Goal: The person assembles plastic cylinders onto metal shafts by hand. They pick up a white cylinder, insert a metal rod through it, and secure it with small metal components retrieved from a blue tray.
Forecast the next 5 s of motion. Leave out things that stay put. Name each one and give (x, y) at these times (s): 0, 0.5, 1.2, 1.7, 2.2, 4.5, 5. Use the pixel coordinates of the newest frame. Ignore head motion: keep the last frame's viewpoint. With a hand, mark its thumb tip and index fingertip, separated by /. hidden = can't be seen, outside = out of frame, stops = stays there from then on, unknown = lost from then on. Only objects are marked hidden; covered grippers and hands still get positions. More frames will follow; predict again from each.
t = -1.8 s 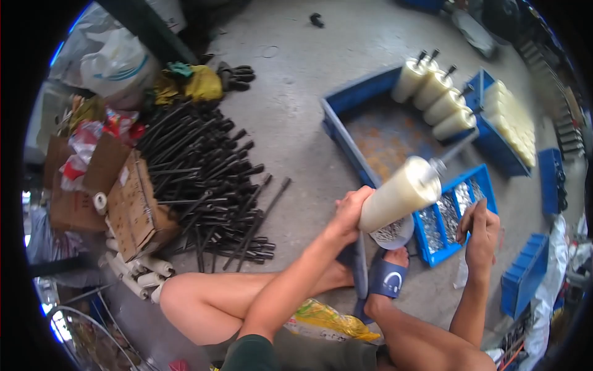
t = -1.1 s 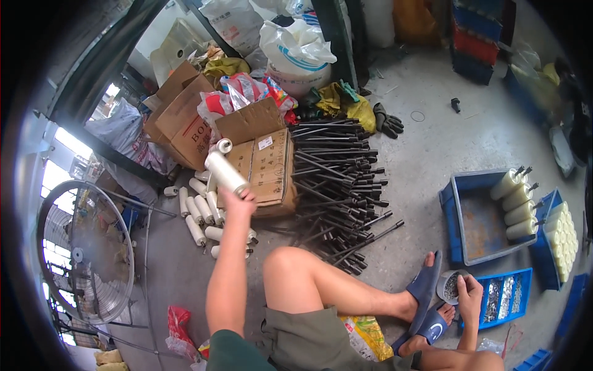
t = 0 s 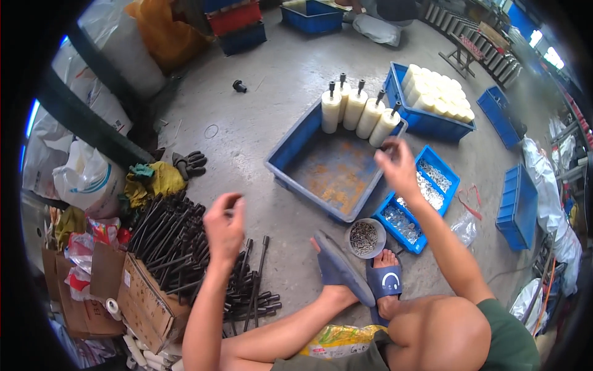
white roller with metal shaft: (385, 127) (362, 151) (369, 165) (378, 227) (363, 250) (279, 240) (293, 233)
left hand: (240, 199)/(239, 196) (337, 134)/(344, 150) (333, 161)/(353, 170) (346, 207)/(363, 218) (338, 231)/(355, 230) (283, 224)/(304, 227) (297, 218)/(317, 225)
right hand: (376, 155)/(385, 144) (386, 127)/(389, 130) (390, 155)/(396, 131) (385, 241)/(385, 190) (358, 269)/(370, 211) unknown

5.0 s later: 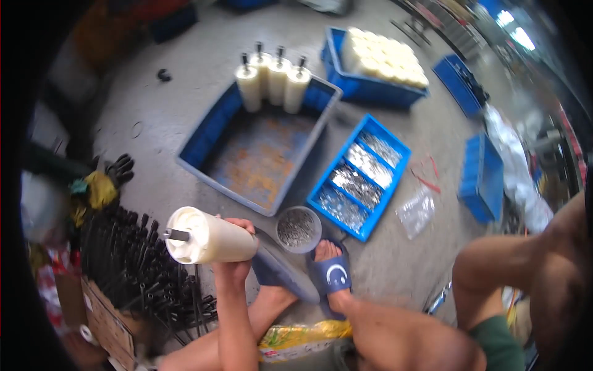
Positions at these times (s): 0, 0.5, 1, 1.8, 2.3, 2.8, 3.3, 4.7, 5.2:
white roller with metal shaft: (211, 237) (218, 242) (264, 231) (298, 234) (308, 242) (309, 267) (305, 252) (284, 237) (302, 239)
left hand: (211, 221)/(234, 226) (221, 223)/(243, 230) (249, 228)/(264, 223) (269, 222)/(286, 226) (274, 226)/(290, 235) (286, 237)/(299, 250) (281, 231)/(296, 238) (268, 232)/(280, 227) (277, 227)/(292, 231)

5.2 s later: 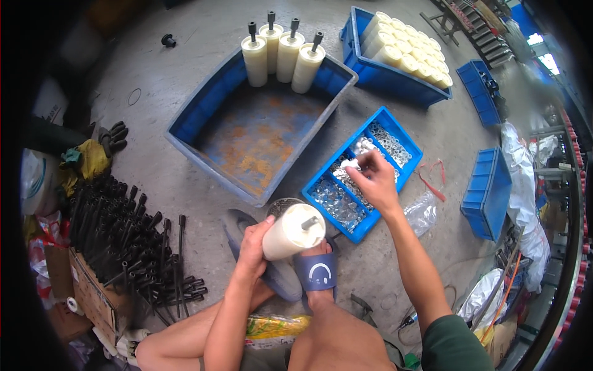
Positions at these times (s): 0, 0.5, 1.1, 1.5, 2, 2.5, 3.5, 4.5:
white roller with metal shaft: (293, 233) (307, 241) (305, 246) (295, 257) (280, 253) (255, 243) (252, 277) (291, 264)
small white plastic sleeve: (351, 165) (360, 229) (355, 242) (353, 250) (330, 251) (275, 232) (233, 288) (304, 269)
left hand: (267, 216)/(283, 222) (280, 221)/(292, 234) (276, 224)/(288, 236) (264, 230)/(277, 245) (245, 227)/(259, 240) (232, 225)/(251, 225) (262, 235)/(284, 254) (273, 232)/(288, 245)
right hand: (348, 171)/(358, 165) (356, 242)/(372, 226) (345, 251)/(364, 236) (351, 261)/(362, 246) (328, 257)/(327, 238) (279, 249)/(268, 216) (286, 231)/(288, 230) (335, 234)/(335, 235)

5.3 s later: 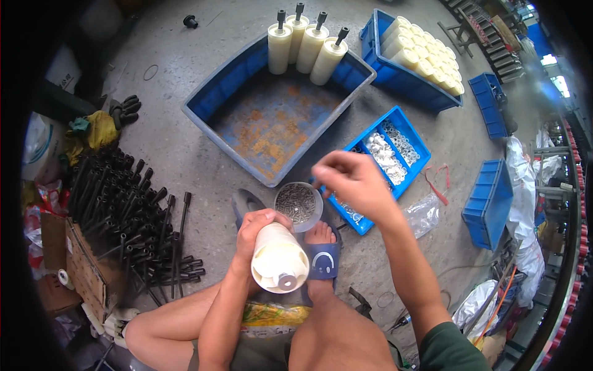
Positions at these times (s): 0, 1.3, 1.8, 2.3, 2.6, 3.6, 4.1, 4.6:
white roller with metal shaft: (278, 257) (280, 248) (283, 246) (285, 240) (283, 231) (285, 226) (275, 232) (61, 285)
small white plastic sleeve: (285, 276) (291, 258) (299, 256) (306, 242) (317, 230) (336, 220) (325, 226) hidden
metal washer: (287, 281) (295, 263) (305, 261) (307, 245) (322, 229) hidden hidden hidden
left hand: (272, 213)/(288, 226) (265, 210)/(281, 221) (264, 209)/(282, 222) (260, 207)/(276, 218) (247, 204)/(263, 215) (233, 204)/(247, 216) (229, 210)/(240, 221) (96, 269)/(99, 265)
right hand: (316, 169)/(315, 176) (321, 255)/(323, 239) (306, 263)/(304, 248) (318, 246)/(319, 232) (331, 235)/(334, 217) (343, 213)/(351, 212) (335, 217)/(342, 219) (268, 255)/(283, 250)

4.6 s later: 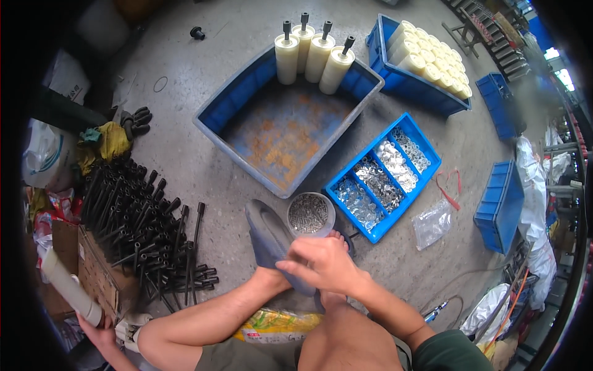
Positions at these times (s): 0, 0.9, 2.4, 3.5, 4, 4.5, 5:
white roller with metal shaft: (336, 70) (336, 70) (315, 69) (211, 194) (220, 189) (226, 187) (225, 191)
white ribbed end cap: hidden hidden hidden (296, 103) (313, 89) (230, 128) (230, 128)
left hand: (107, 275)/(111, 271) (90, 292)/(94, 290) (253, 103)/(259, 114) (198, 196)/(197, 197) (238, 195)/(220, 186) (244, 191)/(229, 183) (243, 193)/(223, 180)
right hand: (282, 265)/(297, 260) (320, 87)/(345, 97) (287, 100)/(302, 76) (302, 108)/(306, 100) (309, 100)/(325, 80) (269, 106)/(266, 121) (253, 151)/(256, 129)

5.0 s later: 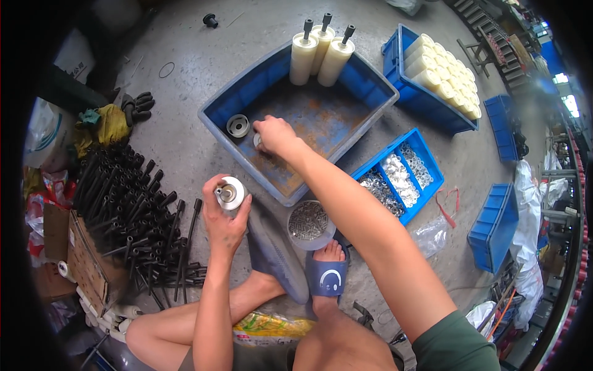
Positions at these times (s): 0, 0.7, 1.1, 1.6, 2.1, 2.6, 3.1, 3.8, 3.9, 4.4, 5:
white roller with metal shaft: (230, 195) (238, 189) (235, 196) (205, 201) (215, 193) (237, 188) (244, 196) (217, 198) (222, 195) (225, 197) (236, 206)
white plastic inner cap: (258, 141) (235, 166) (226, 171) (217, 182) (211, 190) (225, 186) hidden hidden hidden hidden hidden
white ribbed end cap: (238, 125) (238, 125) (238, 125) (238, 125) (238, 125) (246, 121) (230, 194) (215, 197) (220, 195) (220, 195) (237, 202)
left hand: (246, 196)/(226, 180) (252, 190)/(231, 170) (255, 195)/(235, 170) (233, 206)/(220, 173) (236, 199)/(210, 175) (254, 190)/(231, 165) (257, 198)/(236, 173) (244, 198)/(229, 179) (244, 200)/(227, 178) (246, 198)/(214, 174) (255, 201)/(229, 184)
right hand: (257, 151)/(262, 128) (234, 171)/(219, 159) (241, 194)/(214, 174) (220, 221)/(199, 210) (232, 149)/(232, 138) (257, 143)/(257, 139) (225, 189)/(238, 177) (218, 193)/(230, 179) (223, 190)/(238, 177) (411, 189)/(412, 183) (413, 196)/(414, 189)

